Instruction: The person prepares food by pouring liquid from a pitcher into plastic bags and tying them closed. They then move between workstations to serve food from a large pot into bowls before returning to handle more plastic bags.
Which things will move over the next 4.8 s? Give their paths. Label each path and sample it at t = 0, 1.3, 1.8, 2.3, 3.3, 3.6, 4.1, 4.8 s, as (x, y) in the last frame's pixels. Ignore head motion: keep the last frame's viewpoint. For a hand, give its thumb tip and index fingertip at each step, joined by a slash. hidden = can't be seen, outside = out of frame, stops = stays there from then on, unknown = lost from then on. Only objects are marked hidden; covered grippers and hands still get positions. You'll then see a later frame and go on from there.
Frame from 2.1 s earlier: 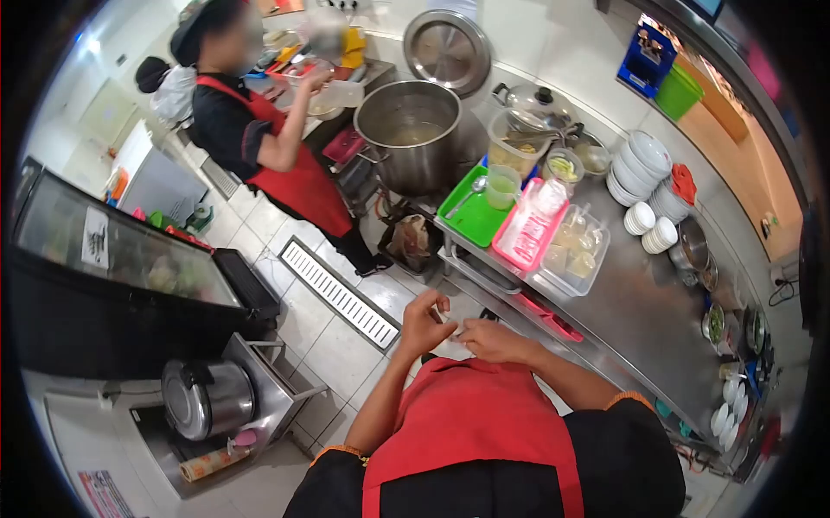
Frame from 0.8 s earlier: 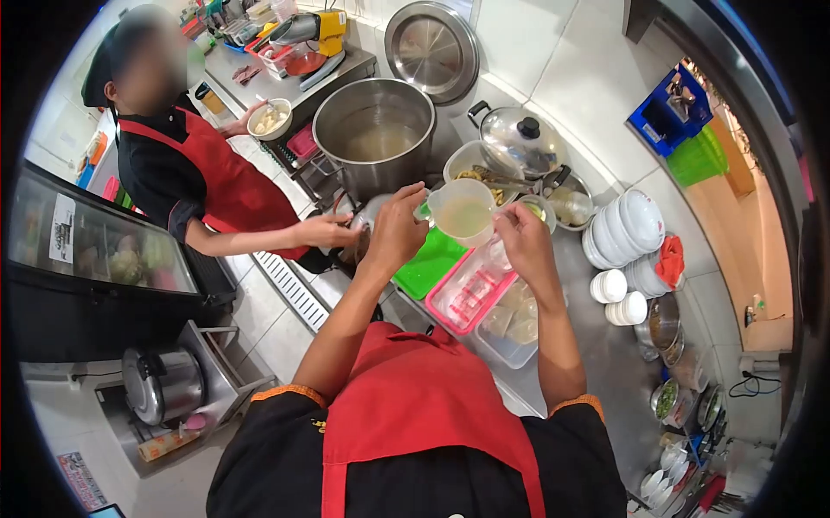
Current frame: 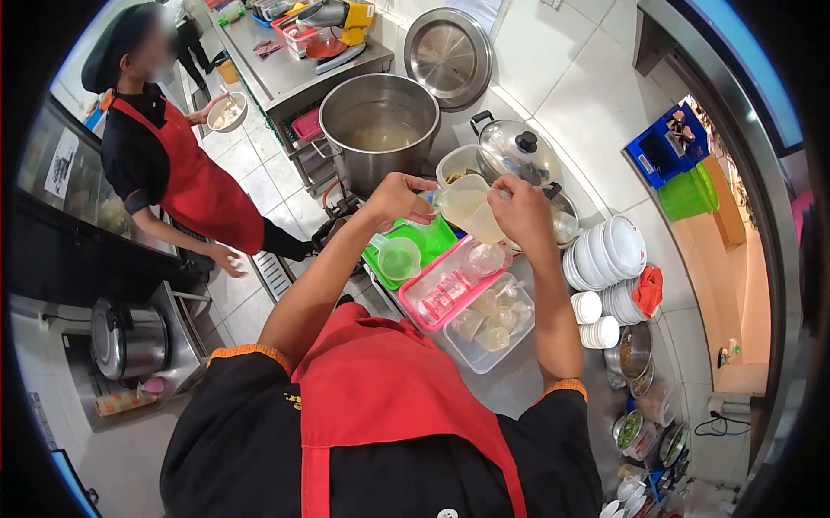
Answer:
small clear plastic bag: (429, 207) (432, 213) (390, 160) (268, 137) (265, 165) (197, 219) (179, 199) (153, 167)
translucent plastic measuring pitcher: (471, 208) (483, 205) (453, 217) (433, 233) stops
translucent plastic measuring pitcher: (398, 259) (398, 259) (398, 259) (398, 259) (358, 106) (401, 130) (375, 155) (356, 68)
left hand: (431, 209)/(437, 193) (440, 203)/(443, 189) (369, 141)/(385, 131) (257, 137)/(268, 124) (256, 169)/(264, 159) (192, 228)/(191, 221) (177, 271)/(173, 271) (139, 170)/(139, 164)
right hand: (497, 192)/(499, 191) (503, 182)/(504, 180) (481, 231)/(480, 231) (445, 251)/(447, 253) (354, 121)/(350, 128) (386, 129)/(387, 132) (377, 161)/(378, 161) (369, 85)/(368, 82)

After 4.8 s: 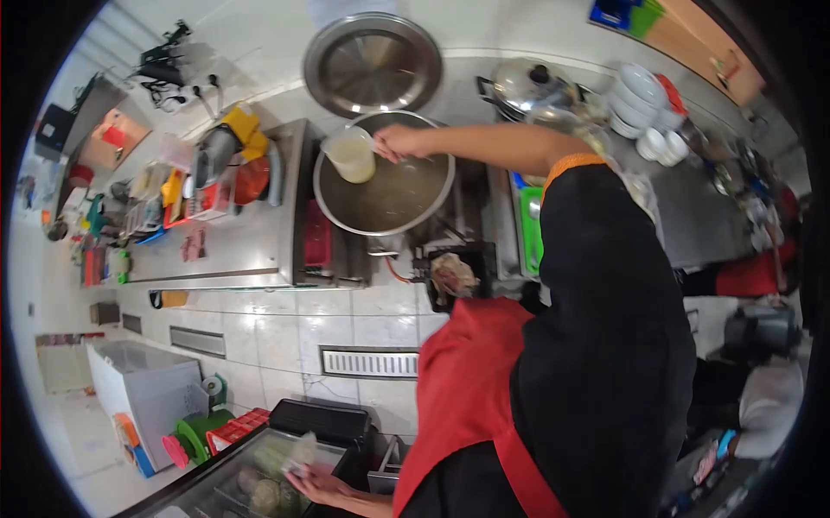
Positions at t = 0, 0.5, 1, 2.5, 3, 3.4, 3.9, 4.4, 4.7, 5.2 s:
small clear plastic bag: (302, 453) (276, 304) (459, 353) (675, 355) (695, 338) (706, 332) (661, 337) (624, 354) (607, 346) (601, 372)
translucent plastic measuring pitcher: (350, 154) (533, 212) (571, 245) (582, 246) stops
left hand: (301, 474)/(285, 469) (262, 328)/(245, 310) (448, 368)/(430, 339) (662, 346)/(671, 338) (703, 338)/(699, 335) (711, 323)/(705, 324) (659, 329)/(686, 323) (634, 371)/(648, 352) (614, 331)/(608, 339) (604, 386)/(598, 375)
right hand: (388, 154)/(388, 152) (570, 222)/(574, 226) (589, 253)/(585, 256) (698, 357)/(694, 348) (715, 329)/(719, 320) (728, 331)/(733, 314) (662, 326)/(661, 325) (631, 349)/(633, 346) (617, 348)/(621, 349) (597, 359)/(598, 365)

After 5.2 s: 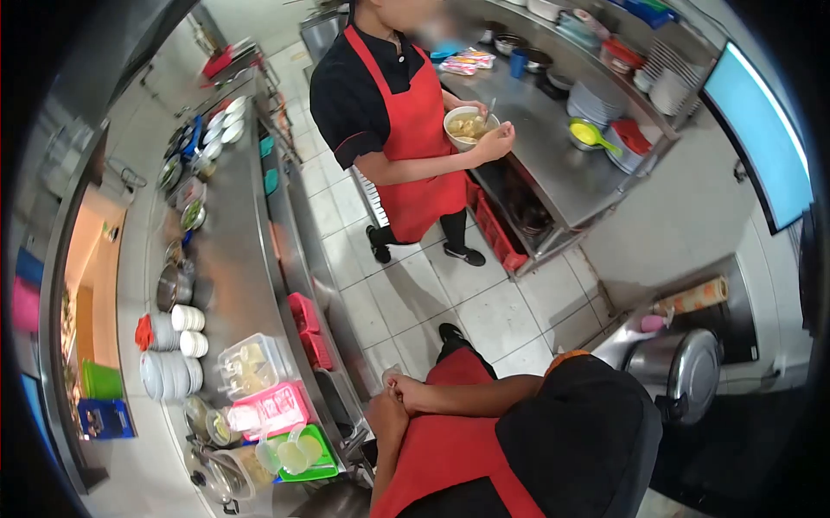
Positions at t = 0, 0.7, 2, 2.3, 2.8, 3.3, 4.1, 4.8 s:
small clear plastic bag: (392, 381) (338, 405) (238, 314) (254, 344) (263, 369) (273, 397) (288, 388) (267, 484)
left hand: (399, 388)/(393, 392) (326, 401)/(328, 398) (236, 316)/(239, 317) (246, 341)/(250, 348) (281, 360)/(290, 357) (275, 387)/(272, 390) (294, 398)/(289, 405) (278, 493)/(269, 488)
right hand: (384, 381)/(388, 381) (325, 393)/(332, 390) (228, 308)/(232, 313) (243, 344)/(248, 346) (286, 359)/(291, 364) (265, 393)/(264, 402) (285, 411)/(283, 436) (262, 513)/(270, 505)

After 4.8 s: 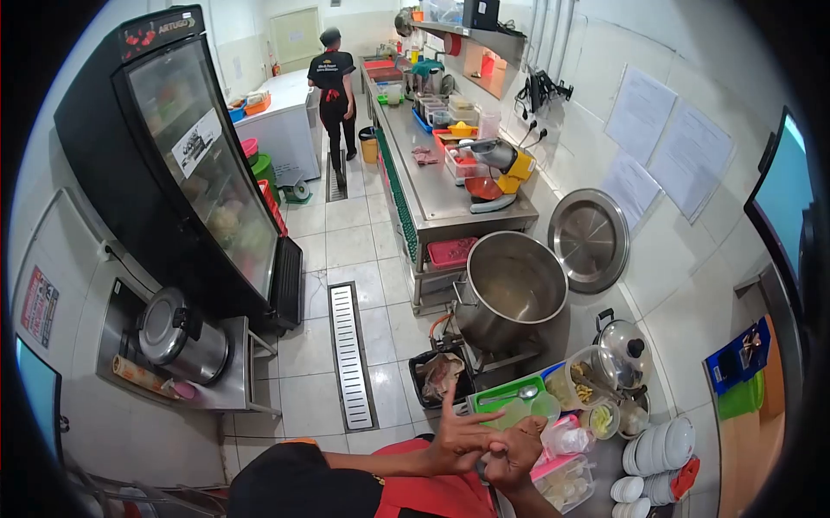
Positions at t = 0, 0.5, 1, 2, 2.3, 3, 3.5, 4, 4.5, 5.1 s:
small clear plastic bag: (486, 464) (529, 498) (551, 514) hidden hidden hidden hidden hidden hidden hidden
pink-printed pack of plastic bags: (527, 456) (527, 456) (527, 456) (552, 461) (536, 481) outside outside outside (535, 486) (540, 510)
left hand: (489, 440)/(495, 448) outside (556, 506)/(560, 506) (513, 479)/(507, 484) (562, 454)/(561, 465) (531, 503)/(528, 503) outside outside (530, 499)/(534, 487) outside
right hand: (494, 439)/(487, 442) outside outside (558, 466)/(561, 466) (562, 494)/(567, 490) outside outside outside outside outside

